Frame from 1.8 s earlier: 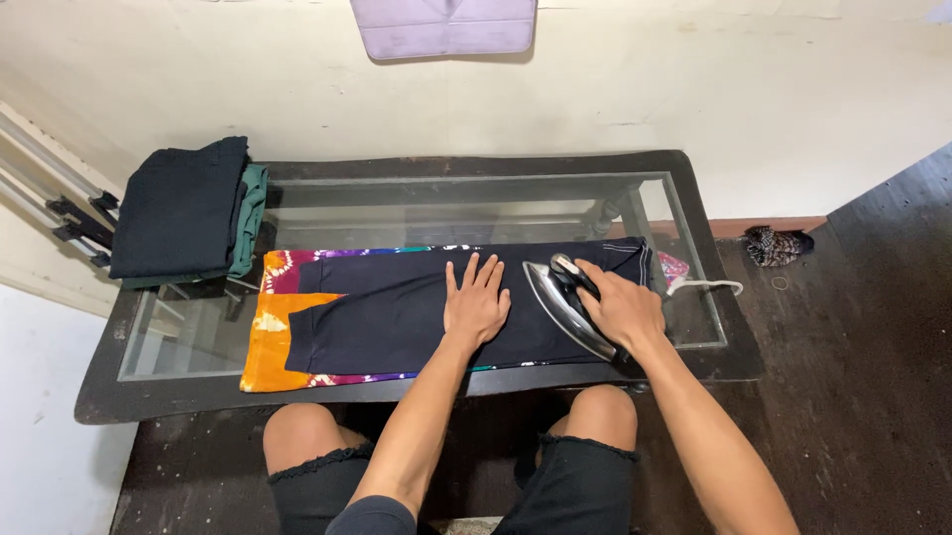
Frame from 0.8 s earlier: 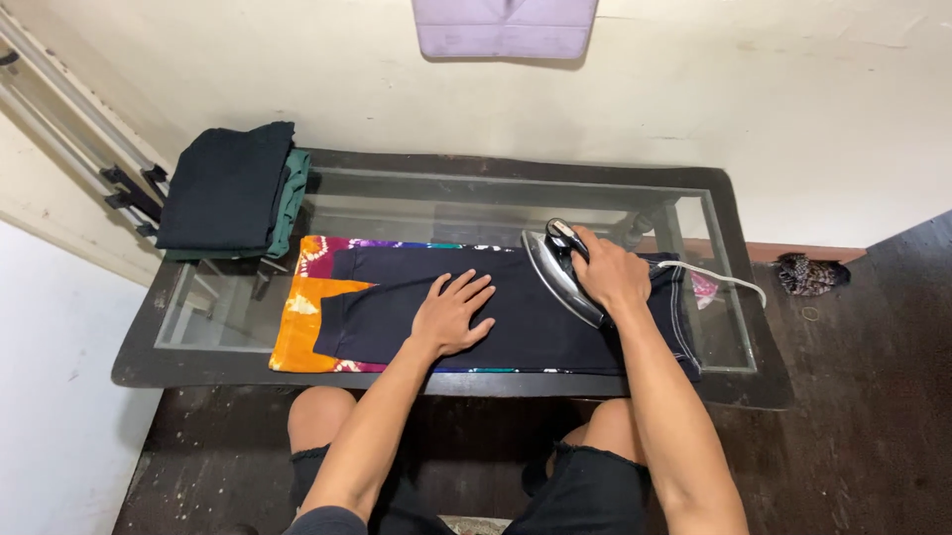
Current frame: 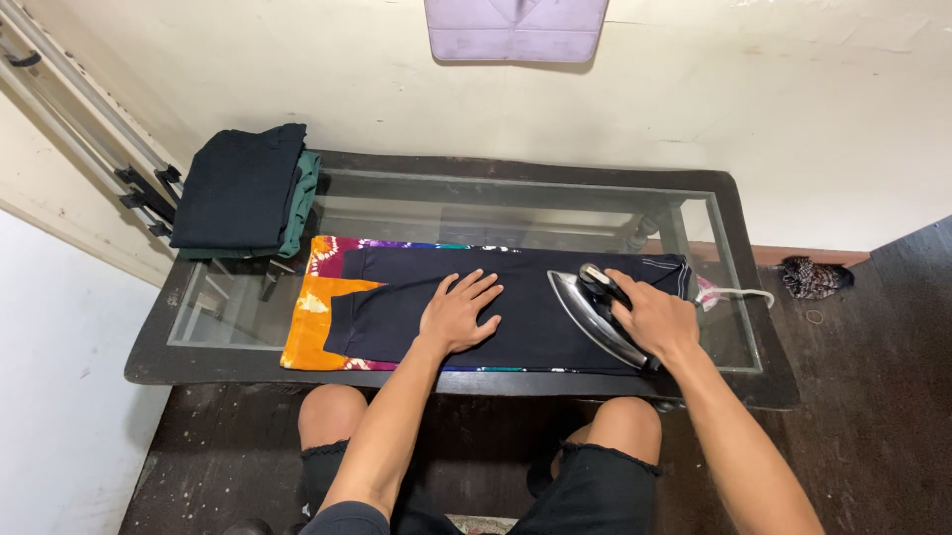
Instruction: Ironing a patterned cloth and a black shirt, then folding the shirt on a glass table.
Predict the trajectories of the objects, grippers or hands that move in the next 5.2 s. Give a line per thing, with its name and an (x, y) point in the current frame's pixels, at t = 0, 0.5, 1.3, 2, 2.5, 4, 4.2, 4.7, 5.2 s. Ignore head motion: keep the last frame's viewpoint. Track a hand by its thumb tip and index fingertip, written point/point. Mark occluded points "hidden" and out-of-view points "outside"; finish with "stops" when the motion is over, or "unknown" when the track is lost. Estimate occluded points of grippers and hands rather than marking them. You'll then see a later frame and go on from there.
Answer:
silver and black clothes iron: (599, 317) (594, 327) (545, 261) (610, 315) (546, 295) (559, 301) (535, 284) (506, 262) (514, 269)
left hand: (498, 319)/(501, 289) (498, 319)/(501, 289) (497, 319)/(499, 283) (498, 317)/(497, 283) (495, 312)/(492, 287) (496, 312)/(494, 283) (491, 307)/(489, 283) (429, 320)/(423, 288) (431, 325)/(424, 289)
right hand: (619, 302)/(611, 276) (610, 316)/(600, 290) (555, 240)/(554, 222) (631, 305)/(621, 273) (561, 289)/(550, 257) (578, 295)/(566, 262) (549, 275)/(537, 245) (517, 247)/(510, 224) (524, 255)/(517, 230)

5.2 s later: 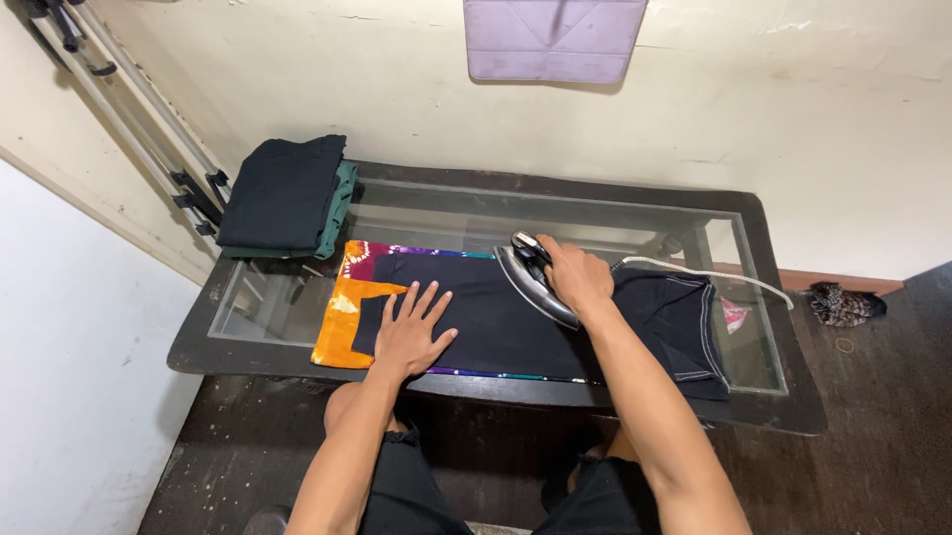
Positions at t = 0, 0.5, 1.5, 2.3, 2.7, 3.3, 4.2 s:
silver and black clothes iron: (538, 281) (599, 330) (515, 269) (618, 301) (598, 311) (486, 290) (606, 314)
right hand: (549, 268)/(542, 243) (623, 322)/(611, 289) (505, 244)/(526, 249) (618, 274)/(642, 284) (598, 294)/(616, 293) (472, 277)/(495, 273) (605, 293)/(626, 299)

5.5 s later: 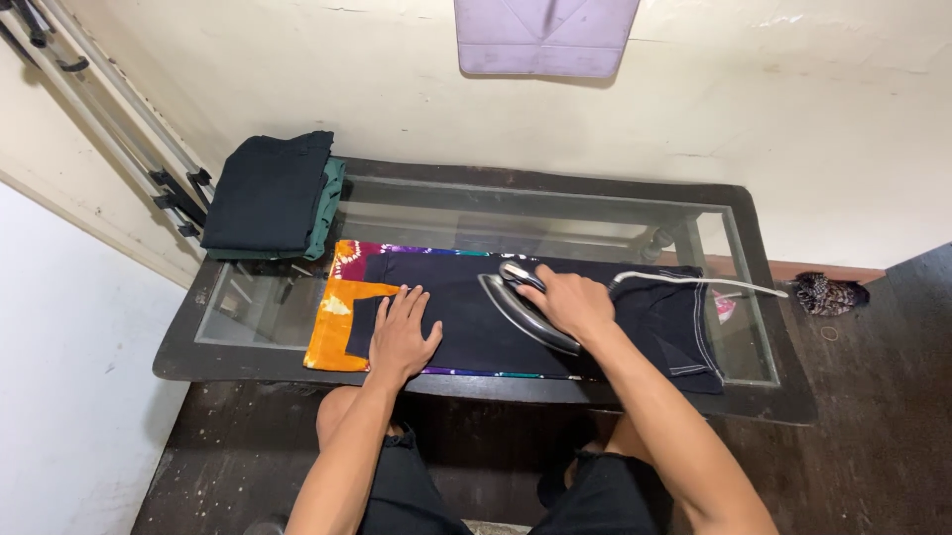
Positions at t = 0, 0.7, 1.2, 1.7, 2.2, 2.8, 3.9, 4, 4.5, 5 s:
silver and black clothes iron: (530, 308) (516, 300) (505, 296) (547, 338) (511, 304) (483, 282) (619, 343) (610, 342) (539, 328) (474, 317)
left hand: (439, 322)/(427, 296) (553, 503)/(532, 479) outside (422, 299)/(423, 276) (404, 331)/(396, 297) (403, 327)/(395, 298) (404, 330)/(395, 296) (404, 329)/(396, 296) (386, 315)/(382, 291) (355, 308)/(347, 306)
right hand: (522, 288)/(545, 289) (509, 283)/(531, 284) (497, 276)/(514, 275) (543, 322)/(564, 323) (505, 285)/(526, 286) (475, 260)/(495, 262) (625, 333)/(642, 330) (616, 332)/(631, 328) (533, 320)/(551, 315) (460, 311)/(483, 303)

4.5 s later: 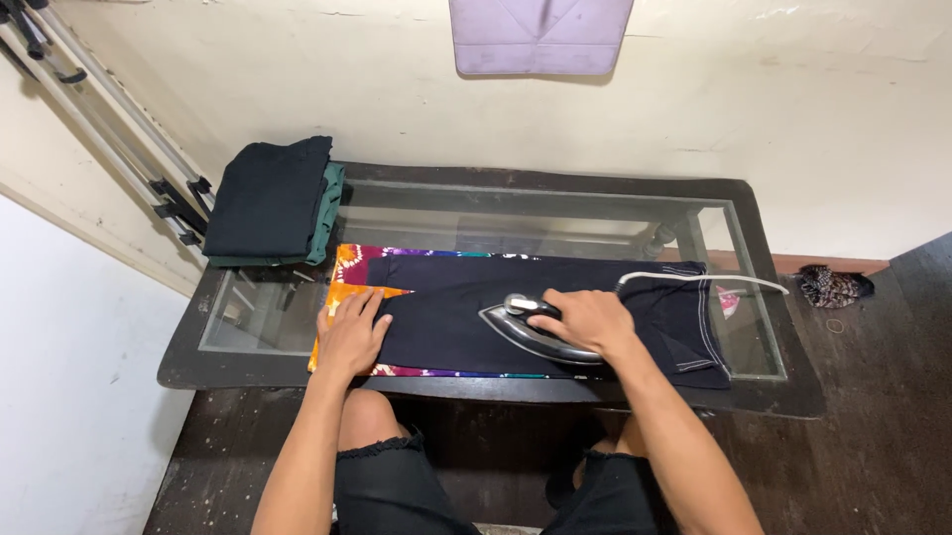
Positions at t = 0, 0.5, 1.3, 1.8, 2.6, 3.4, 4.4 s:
silver and black clothes iron: (541, 327) (476, 318) (487, 325) (600, 339) (525, 331) (431, 332) (439, 335)
left hand: (388, 317)/(383, 294) (357, 311)/(349, 310) (369, 323)/(362, 299) (368, 323)/(362, 297) (363, 328)/(358, 299) stops
right hand: (535, 320)/(553, 313) (462, 311)/(484, 303) (476, 318)/(500, 310) (597, 330)/(620, 326) (515, 325)/(538, 317) (417, 331)/(442, 318) (426, 333)/(452, 319)

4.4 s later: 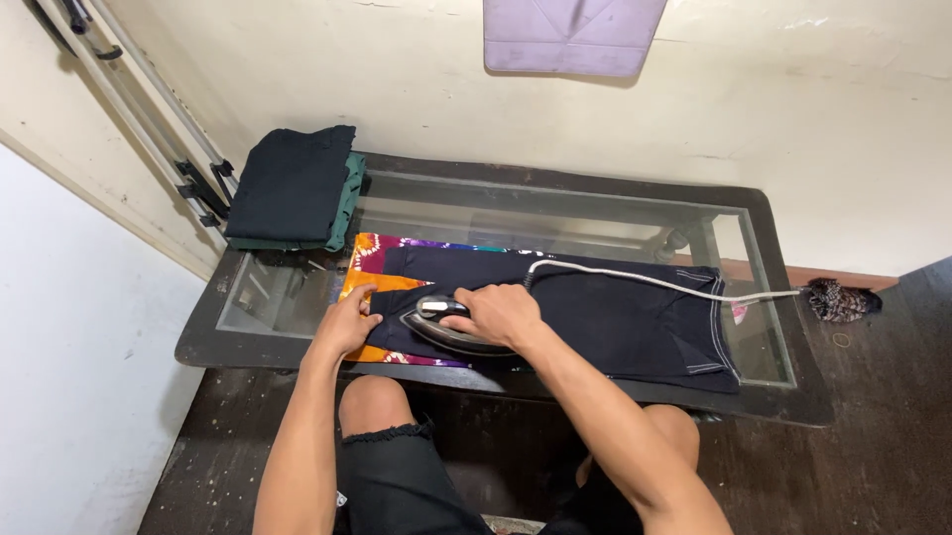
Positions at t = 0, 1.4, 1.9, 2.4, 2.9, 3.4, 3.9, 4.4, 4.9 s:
silver and black clothes iron: (457, 324) (552, 328) (469, 332) (456, 330) (563, 308) (517, 295) (479, 288) (500, 312) (481, 311)
left hand: (378, 321)/(375, 290) (378, 319)/(375, 288) (378, 319)/(372, 289) (393, 310)/(383, 288) (396, 291)/(394, 290) (384, 287)/(382, 287) (393, 296)/(394, 288) stops
right hand: (445, 321)/(469, 310) (540, 322)/(567, 316) (458, 329)/(483, 317) (445, 328)/(469, 315) (559, 300)/(586, 298) (508, 284)/(535, 281) (466, 278)/(492, 275) (491, 305)/(513, 298) (468, 304)/(491, 298)

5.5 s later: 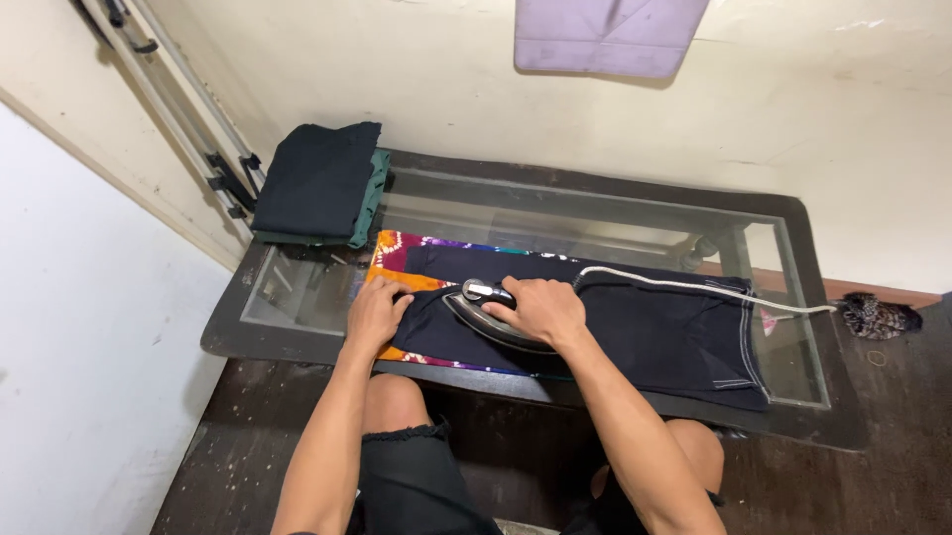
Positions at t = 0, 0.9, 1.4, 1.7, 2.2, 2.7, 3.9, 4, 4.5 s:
silver and black clothes iron: (498, 315) (472, 307) (462, 297) (478, 310) (462, 305) (457, 305) (474, 299) (487, 305) (551, 345)
left hand: (409, 298)/(409, 292) (406, 291)/(396, 293) (403, 292)/(392, 295) (401, 290)/(390, 296) (401, 290)/(388, 299) (415, 298)/(394, 296) (436, 309)/(439, 292) (435, 309)/(439, 292) (486, 335)/(478, 295)
right hand: (487, 306)/(513, 300) (463, 297)/(488, 290) (446, 288)/(475, 284) (464, 302)/(491, 298) (452, 294)/(475, 290) (454, 287)/(471, 283) (469, 274)/(488, 274) (482, 281)/(498, 281) (552, 325)/(570, 323)

